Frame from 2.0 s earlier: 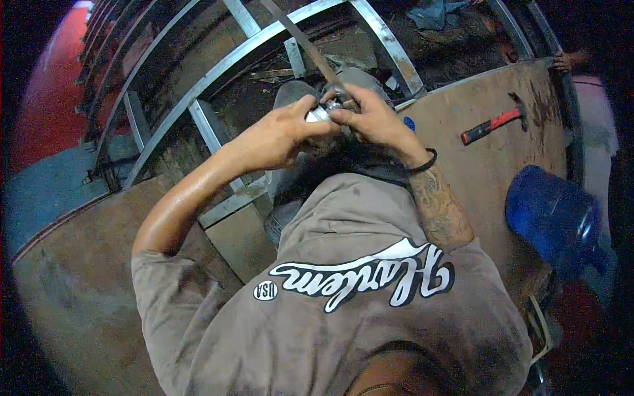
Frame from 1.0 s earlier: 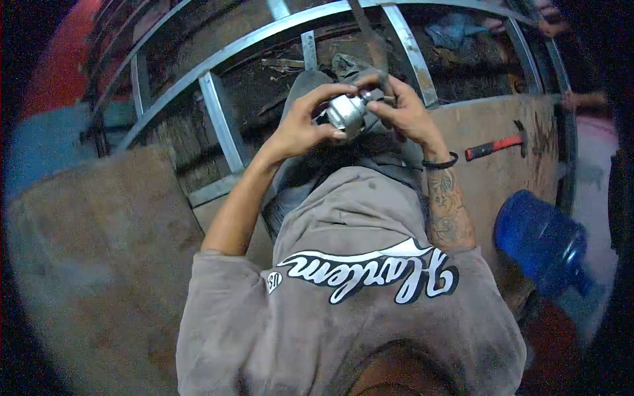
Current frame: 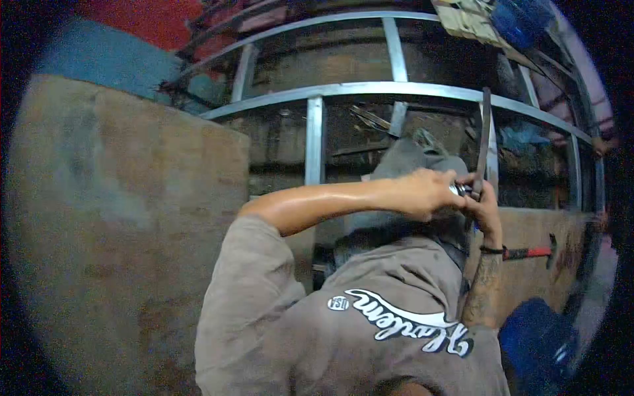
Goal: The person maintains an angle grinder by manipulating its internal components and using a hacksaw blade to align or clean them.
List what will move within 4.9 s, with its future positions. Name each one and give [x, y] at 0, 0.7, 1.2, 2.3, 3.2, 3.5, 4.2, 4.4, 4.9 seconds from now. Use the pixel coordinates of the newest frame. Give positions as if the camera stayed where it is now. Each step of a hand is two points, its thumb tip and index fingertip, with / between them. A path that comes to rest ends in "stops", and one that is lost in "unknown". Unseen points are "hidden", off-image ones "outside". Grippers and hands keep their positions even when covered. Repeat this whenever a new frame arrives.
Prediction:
angle grinder: [456, 192] [446, 184] [449, 191] [450, 191] [440, 178] [441, 174] [438, 177] [434, 179] [443, 185]
long blade with handle: [483, 148] [474, 168] [467, 182] [461, 186] [459, 195] [454, 159] [450, 151] [456, 200] [452, 160]
left hand: [432, 211]/[462, 206] [426, 199]/[452, 195] [431, 196]/[453, 195] [434, 198]/[455, 195] [432, 189]/[448, 183] [430, 183]/[452, 177] [426, 182]/[449, 179] [420, 182]/[447, 179] [425, 188]/[451, 186]
right hand: [463, 198]/[460, 182] [485, 229]/[493, 204] [473, 236]/[478, 207] [472, 236]/[474, 228] [470, 244]/[473, 237] [462, 213]/[466, 205] [457, 208]/[462, 198] [464, 248]/[470, 238] [464, 220]/[467, 211]

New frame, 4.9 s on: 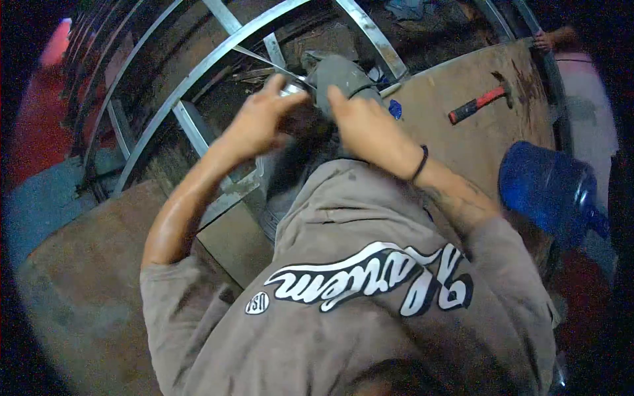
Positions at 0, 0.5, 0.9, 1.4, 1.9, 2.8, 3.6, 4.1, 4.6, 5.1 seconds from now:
angle grinder: [295, 107] [289, 116] [284, 114] [285, 112] [280, 119] [292, 117] [286, 113] [298, 119] [306, 116] [310, 112]
long blade with handle: [289, 74] [321, 103] [337, 112] [286, 81] [312, 104] [276, 77] [334, 110] [338, 79] [313, 83] [312, 73]
left hand: [279, 125]/[305, 101] [279, 131]/[297, 102] [277, 134]/[296, 105] [275, 129]/[294, 104] [274, 133]/[291, 107] [276, 138]/[304, 113] [274, 133]/[298, 109] [283, 143]/[307, 123] [293, 137]/[315, 121] [301, 135]/[317, 121]
right hand: [353, 124]/[351, 112] [378, 144]/[374, 133] [386, 159]/[379, 139] [351, 128]/[342, 108] [377, 152]/[372, 137] [347, 131]/[339, 109] [381, 152]/[376, 137] [371, 133]/[372, 115] [358, 142]/[354, 113] [352, 127]/[350, 103]

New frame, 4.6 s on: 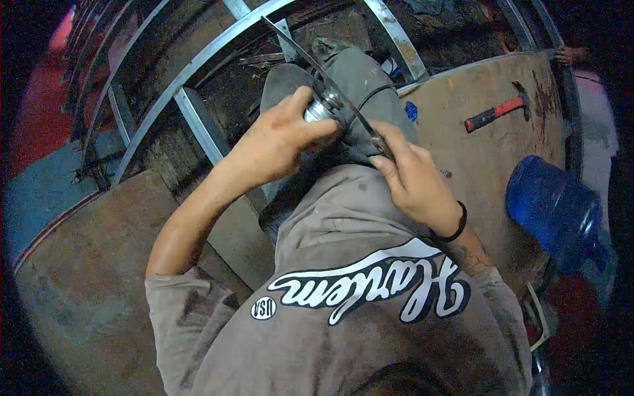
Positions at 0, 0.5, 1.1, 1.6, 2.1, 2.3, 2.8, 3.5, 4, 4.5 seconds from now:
angle grinder: [321, 121] [325, 117] [339, 100] [350, 111] [344, 103] [341, 98] [333, 91] [331, 82] [281, 87] [221, 142]
long blade with handle: [332, 85] [331, 73] [358, 63] [390, 55] [341, 37] [339, 33] [347, 40] [339, 45] [294, 34] [192, 83]
left hand: [304, 142]/[330, 127] [313, 141]/[333, 128] [319, 129]/[348, 114] [335, 133]/[361, 123] [329, 129]/[351, 121] [327, 123]/[349, 115] [320, 117]/[343, 103] [312, 112]/[338, 94] [305, 85]/[264, 57] [217, 178]/[150, 137]
right hand: [378, 157]/[376, 124] [373, 139]/[372, 111] [389, 131]/[391, 108] [382, 111]/[386, 94] [362, 104]/[353, 79] [359, 98]/[350, 76] [357, 76]/[354, 61] [369, 90]/[363, 54] [298, 94]/[288, 73] [232, 151]/[214, 104]

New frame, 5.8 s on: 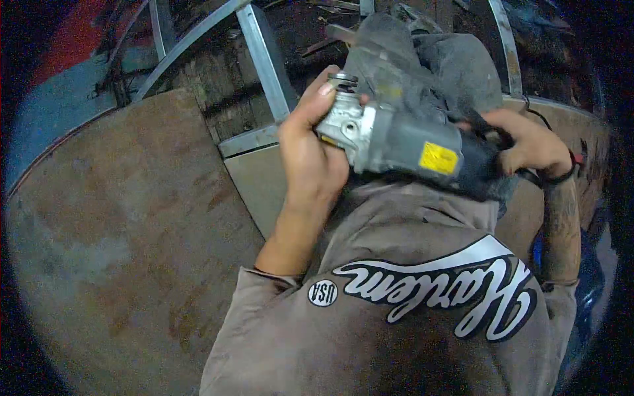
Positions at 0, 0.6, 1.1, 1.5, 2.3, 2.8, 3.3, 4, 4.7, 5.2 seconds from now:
angle grinder: [406, 146] [314, 119] [320, 118] [270, 126] [275, 131] [268, 133] [277, 133] [276, 131] [270, 125] [239, 155]
long blade with handle: [411, 71] [362, 68] [321, 69] [264, 79] [326, 30] [309, 40] [302, 60] [298, 63] [305, 64] [262, 41]
left hand: [330, 89]/[339, 71] [232, 84]/[252, 75] [261, 75]/[279, 73] [203, 91]/[230, 89] [196, 104]/[225, 92] [208, 94]/[226, 89] [209, 87]/[230, 84] [204, 77]/[236, 85] [203, 119]/[221, 74] [163, 176]/[164, 106]
right hand: [485, 155]/[466, 123] [428, 157]/[388, 91] [411, 133]/[395, 90] [347, 140]/[342, 95] [347, 50]/[360, 59] [350, 64]/[370, 58] [344, 75]/[366, 69] [338, 78]/[359, 72] [341, 77]/[365, 76] [314, 63]/[335, 69]

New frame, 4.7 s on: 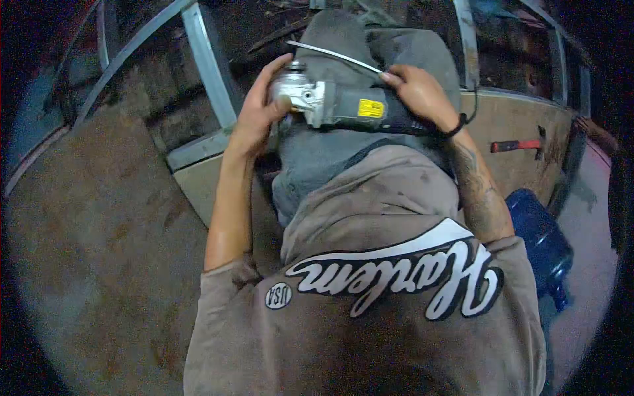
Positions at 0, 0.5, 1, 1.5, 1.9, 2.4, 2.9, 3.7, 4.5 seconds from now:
angle grinder: [352, 106] [362, 125] [419, 205] [405, 190] [434, 275] [340, 214] [408, 227] [415, 180] [403, 193]
long blade with handle: [347, 59] [333, 38] [387, 54] [387, 48] [511, 99] [353, 215] [372, 241] [418, 145] [436, 188]
left hand: [296, 94]/[291, 58] [307, 136]/[286, 75] [400, 224]/[430, 205] [392, 209]/[394, 196] [416, 288]/[400, 314] [308, 233]/[257, 252] [395, 238]/[419, 225] [403, 213]/[438, 185] [415, 215]/[431, 204]
right hand: [382, 75]/[390, 74] [375, 65]/[378, 69] [386, 105]/[389, 105] [373, 72]/[370, 85] [456, 135]/[447, 130] [398, 203]/[400, 197] [411, 246]/[417, 236] [458, 207]/[462, 190] [502, 229]/[501, 215]

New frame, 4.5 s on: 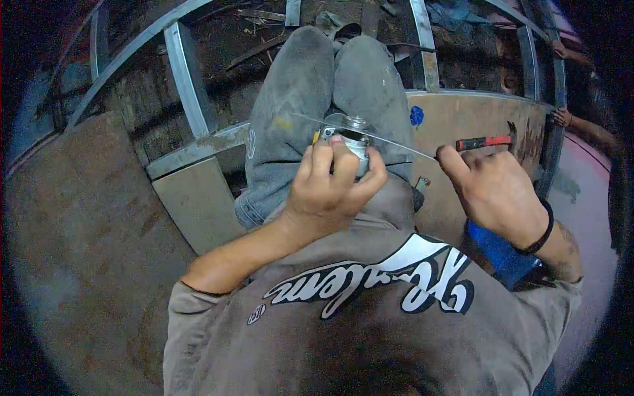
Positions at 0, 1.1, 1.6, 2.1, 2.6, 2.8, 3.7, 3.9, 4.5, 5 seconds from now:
angle grinder: [342, 144] [347, 146] [343, 146] [344, 141] [332, 132] [331, 129] [334, 127] [338, 130] [311, 124] [331, 127]
long blade with handle: [376, 138] [302, 67] [277, 74] [364, 120] [383, 131] [398, 137] [414, 158] [367, 130] [341, 111] [356, 120]
left hand: [358, 168]/[373, 153] [351, 167]/[374, 144] [341, 171]/[366, 147] [366, 173]/[372, 153] [361, 159]/[369, 149] [367, 160]/[369, 146] [368, 157]/[370, 153] [370, 163]/[370, 153] [325, 146]/[333, 131] [359, 154]/[359, 145]
right hand: [459, 177]/[454, 161] [345, 120]/[344, 104] [337, 126]/[337, 104] [431, 175]/[425, 148] [465, 181]/[450, 156] [466, 180]/[459, 163] [482, 210]/[475, 191] [431, 170]/[425, 155] [415, 147]/[400, 122] [430, 152]/[415, 131]

